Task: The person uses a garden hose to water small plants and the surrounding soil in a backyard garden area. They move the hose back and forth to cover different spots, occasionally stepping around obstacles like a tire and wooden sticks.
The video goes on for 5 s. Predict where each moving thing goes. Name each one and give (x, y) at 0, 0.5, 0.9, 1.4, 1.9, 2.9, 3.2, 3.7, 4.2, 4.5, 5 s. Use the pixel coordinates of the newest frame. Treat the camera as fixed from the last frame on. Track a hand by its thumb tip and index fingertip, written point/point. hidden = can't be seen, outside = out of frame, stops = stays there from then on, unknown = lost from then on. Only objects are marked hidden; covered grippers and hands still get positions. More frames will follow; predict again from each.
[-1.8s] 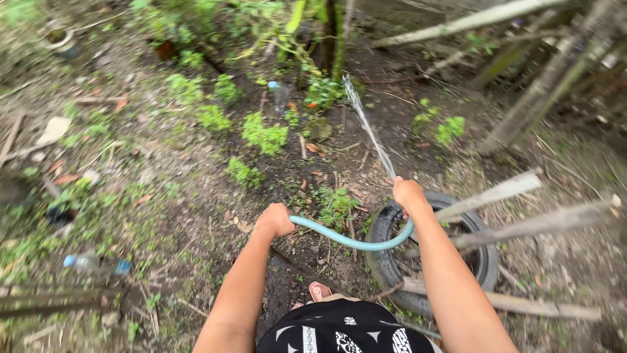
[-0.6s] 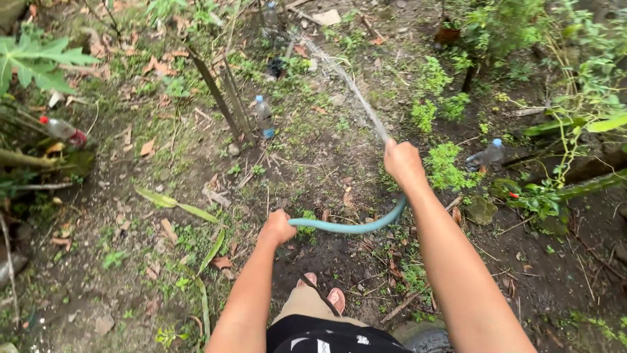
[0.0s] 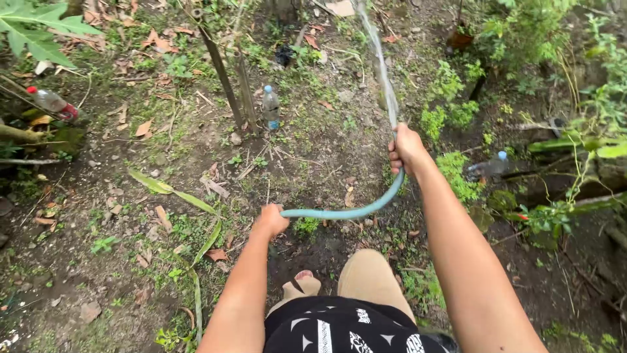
light blue garden hose: (348, 214) (346, 171) (351, 144) (354, 123) (364, 88) (339, 54) (338, 57) (340, 49) (345, 50) (349, 40) (348, 50)
left hand: (288, 221)/(286, 225) (295, 190)/(295, 192) (302, 178)/(299, 180) (306, 155)/(305, 157) (321, 123)/(324, 120) (296, 86)/(299, 81) (296, 98)/(298, 100) (317, 72)/(310, 80) (314, 67)/(305, 82) (315, 60)/(308, 75) (314, 69)/(307, 83)
right hand: (394, 128)/(389, 146) (382, 83)/(375, 104) (371, 56)/(369, 80) (371, 47)/(369, 63) (362, 20)/(367, 38) outside/(336, 9) outside/(340, 14) outside/(338, 16) outside/(341, 13) outside/(346, 8) outside/(346, 19)

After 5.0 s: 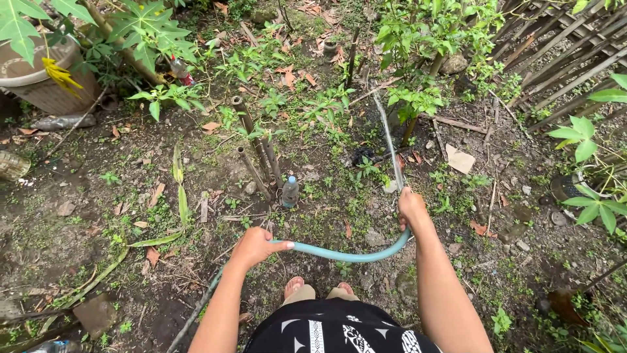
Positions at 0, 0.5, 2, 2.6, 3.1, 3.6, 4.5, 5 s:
light blue garden hose: (348, 257) (345, 253) (344, 258) (344, 276) (332, 285) stops
left hand: (289, 248)/(266, 255) (286, 246)/(261, 255) (288, 252)/(264, 262) (286, 261)/(260, 269) (275, 276)/(247, 288) (272, 278)/(251, 292) (273, 276)/(257, 292) (275, 274)/(258, 290)
right hand: (401, 194)/(395, 216) (393, 181)/(387, 205) (385, 183)/(384, 201) (364, 206)/(371, 219) (341, 223)/(358, 228) (364, 228)/(354, 227) (353, 228)/(357, 230) (369, 231)/(359, 222)

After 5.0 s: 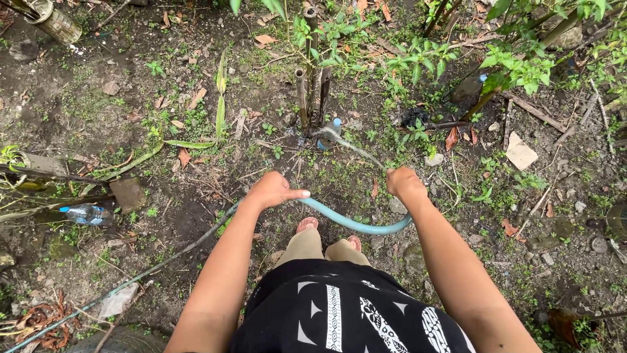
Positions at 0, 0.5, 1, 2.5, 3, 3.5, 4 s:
light blue garden hose: (357, 226) (356, 221) (361, 217) (345, 237) (344, 238) (350, 237) (373, 240)
left hand: (306, 194)/(286, 203) (308, 186)/(286, 195) (318, 170)/(295, 172) (322, 182)/(300, 178) (326, 177)/(307, 174) (337, 173)/(318, 168) (379, 167)/(359, 156)
right hand: (408, 185)/(400, 173) (403, 184)/(393, 176) (426, 181)/(415, 199) (432, 251)/(410, 251) (431, 268)/(410, 262) (434, 278)/(414, 270) (446, 294)/(423, 284)

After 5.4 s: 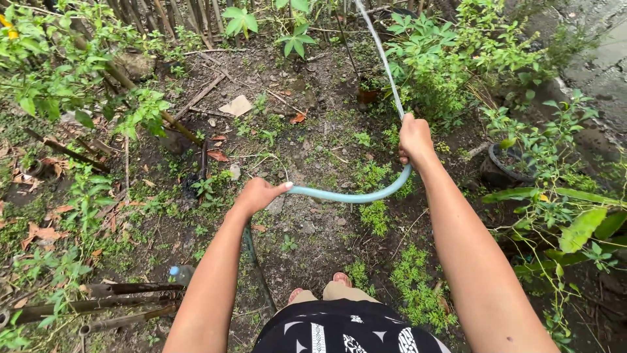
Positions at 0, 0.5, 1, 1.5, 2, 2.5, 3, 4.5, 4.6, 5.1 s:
light blue garden hose: (355, 198) (355, 205) (356, 210) (356, 219) (358, 236) (361, 240) (369, 242) (369, 256) (370, 259) (355, 286)
left hand: (290, 188)/(271, 206) (291, 192)/(275, 208) (292, 196)/(277, 209) (294, 200)/(278, 213) (300, 206)/(283, 216) (303, 207)/(286, 217) (307, 210)/(289, 218) (321, 232)/(302, 241) (324, 234)/(305, 242) (315, 243)/(296, 244)
right hand: (408, 121)/(397, 136) (409, 130)/(399, 146) (410, 138)/(400, 154) (408, 151)/(399, 166) (400, 182)/(396, 202) (410, 186)/(403, 205) (432, 192)/(421, 206) (412, 209)/(405, 225) (414, 212)/(406, 228) (426, 253)/(413, 266)

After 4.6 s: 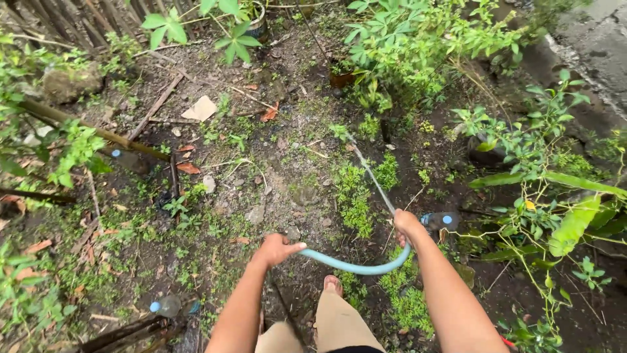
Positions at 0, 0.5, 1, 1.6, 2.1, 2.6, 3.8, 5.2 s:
light blue garden hose: (359, 269) (345, 299) (342, 310) (367, 307) (367, 298) (366, 293) (364, 280) (350, 233)
left hand: (306, 251)/(288, 260) (299, 260)/(279, 262) (302, 261)/(284, 258) (327, 247)/(309, 244) (325, 236)/(308, 235) (322, 231)/(311, 231) (319, 225)/(311, 225) (294, 199)/(286, 208)
right hand: (401, 210)/(395, 227) (417, 255)/(404, 269) (410, 281)/(398, 297) (476, 305)/(450, 306) (482, 303)/(456, 299) (488, 306)/(461, 299) (487, 266)/(458, 267) (442, 170)/(422, 182)

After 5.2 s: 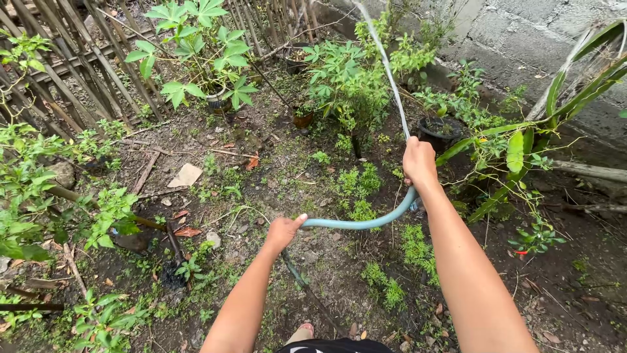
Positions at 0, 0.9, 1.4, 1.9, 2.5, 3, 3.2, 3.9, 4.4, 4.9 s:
light blue garden hose: (364, 225) (367, 228) (368, 231) (370, 233) (369, 239) (374, 269) (376, 273) (384, 277) (396, 289) (399, 296)
left hand: (306, 220)/(299, 234) (307, 223)/(299, 236) (308, 225)/(300, 238) (308, 227)/(301, 239) (310, 231)/(302, 243) (318, 245)/(305, 256) (319, 246)/(304, 257) (326, 250)/(313, 258) (337, 253)/(322, 259) (343, 257)/(326, 263)
right hand: (412, 144)/(402, 160) (417, 146)/(407, 163) (419, 149)/(408, 166) (421, 152)/(409, 169) (421, 161)/(410, 177) (420, 202)/(414, 221) (421, 209)/(416, 229) (445, 218)/(434, 235) (457, 229)/(443, 245) (459, 237)/(447, 255)

